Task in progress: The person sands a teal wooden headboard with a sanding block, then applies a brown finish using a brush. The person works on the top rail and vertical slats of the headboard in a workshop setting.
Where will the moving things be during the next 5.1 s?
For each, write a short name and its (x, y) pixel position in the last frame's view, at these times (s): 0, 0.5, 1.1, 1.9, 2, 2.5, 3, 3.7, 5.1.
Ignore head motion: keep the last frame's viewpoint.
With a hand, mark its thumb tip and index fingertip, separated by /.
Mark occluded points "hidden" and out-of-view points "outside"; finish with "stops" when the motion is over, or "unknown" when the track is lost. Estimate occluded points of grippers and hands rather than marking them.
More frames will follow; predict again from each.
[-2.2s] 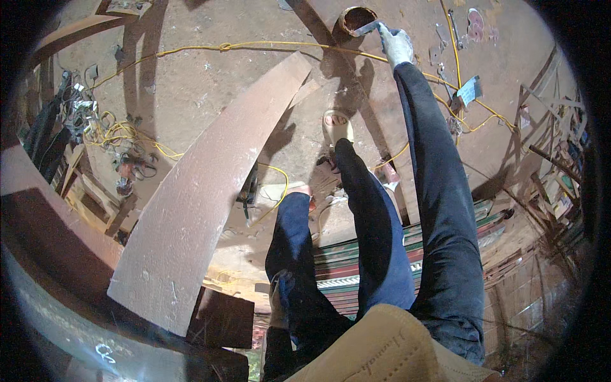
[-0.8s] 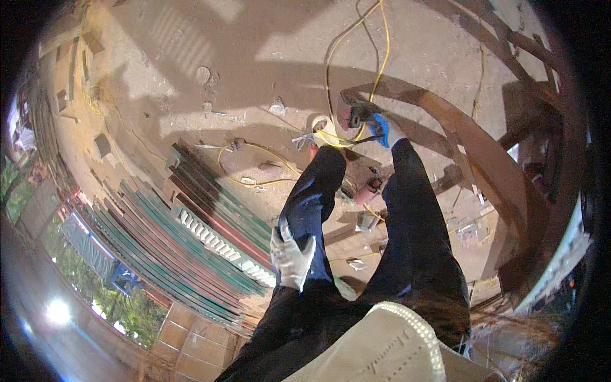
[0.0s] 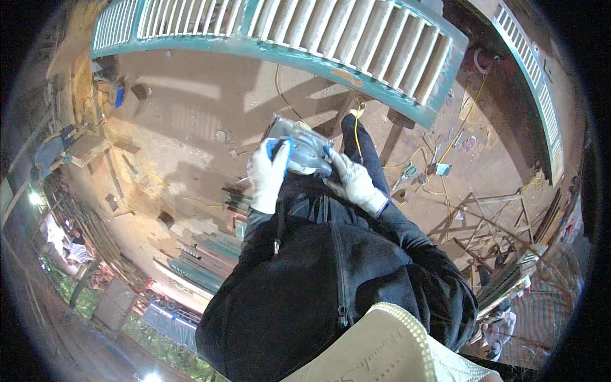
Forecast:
gray electric sander with yellow cord: (300, 149) (420, 143) (321, 82) (380, 102) (349, 88) (360, 98) (355, 94) (351, 94) (199, 57)
left hand: (287, 142)/(278, 143) (425, 139)/(417, 141) (302, 65)/(305, 70) (380, 90)/(382, 87) (341, 75)/(344, 71) (347, 81)/(353, 79) (345, 78)/(348, 77) (334, 70)/(336, 66) (187, 45)/(196, 43)
right hand: (326, 180)/(328, 150) (424, 175)/(437, 137) (343, 98)/(338, 68) (391, 129)/(395, 93) (363, 109)/(362, 71) (371, 119)/(374, 84) (376, 118)/(370, 81) (362, 116)/(366, 78) (217, 61)/(222, 47)

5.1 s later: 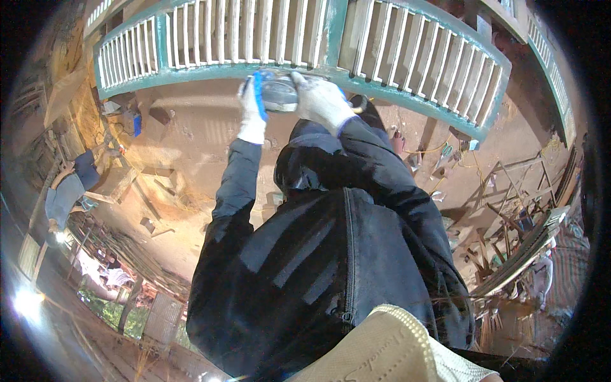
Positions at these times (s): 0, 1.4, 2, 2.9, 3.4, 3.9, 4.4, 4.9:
teal louvered wooden shutter panel: (301, 38) (301, 38) (301, 38) (292, 39) (295, 24) (296, 31) (289, 13) (289, 28)
gray electric sander with yellow cord: (278, 92) (340, 100) (336, 82) (357, 159) (356, 168) (347, 168) (344, 176) (348, 188)
left hand: (252, 75)/(259, 71) (335, 131)/(342, 83) (357, 111)/(347, 74) outside outside (185, 11)/(173, 10) outside outside
right hand: (302, 96)/(298, 77) (320, 139)/(339, 128) (323, 116)/(337, 118) (335, 181)/(345, 179) (327, 184)/(341, 184) (325, 185)/(335, 185) (316, 193)/(331, 191) (318, 203)/(339, 204)

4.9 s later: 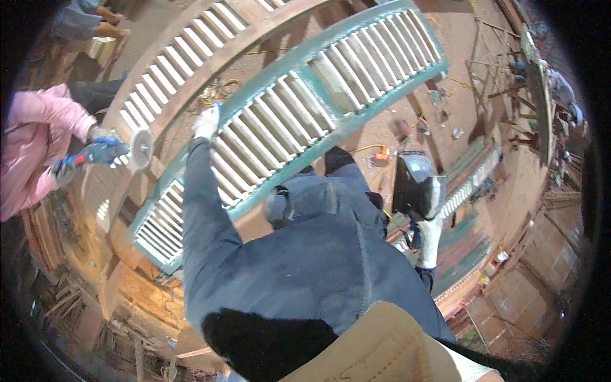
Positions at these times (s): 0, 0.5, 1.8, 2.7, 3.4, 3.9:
teal louvered wooden shutter panel: (282, 119) (342, 108) stops
gray electric sander with yellow cord: (418, 187) (412, 166) (406, 162) (381, 152) (377, 170) (373, 150)
left hand: (216, 103)/(213, 113) (272, 178)/(265, 181) (278, 208)/(281, 205) (369, 193)/(359, 193) (302, 198)/(292, 200) (338, 185)/(328, 184)
right hand: (411, 213)/(421, 202) (413, 185)/(425, 169) (406, 180)/(415, 168) (388, 147)/(389, 150) (381, 169)/(380, 171) (372, 149)/(371, 151)

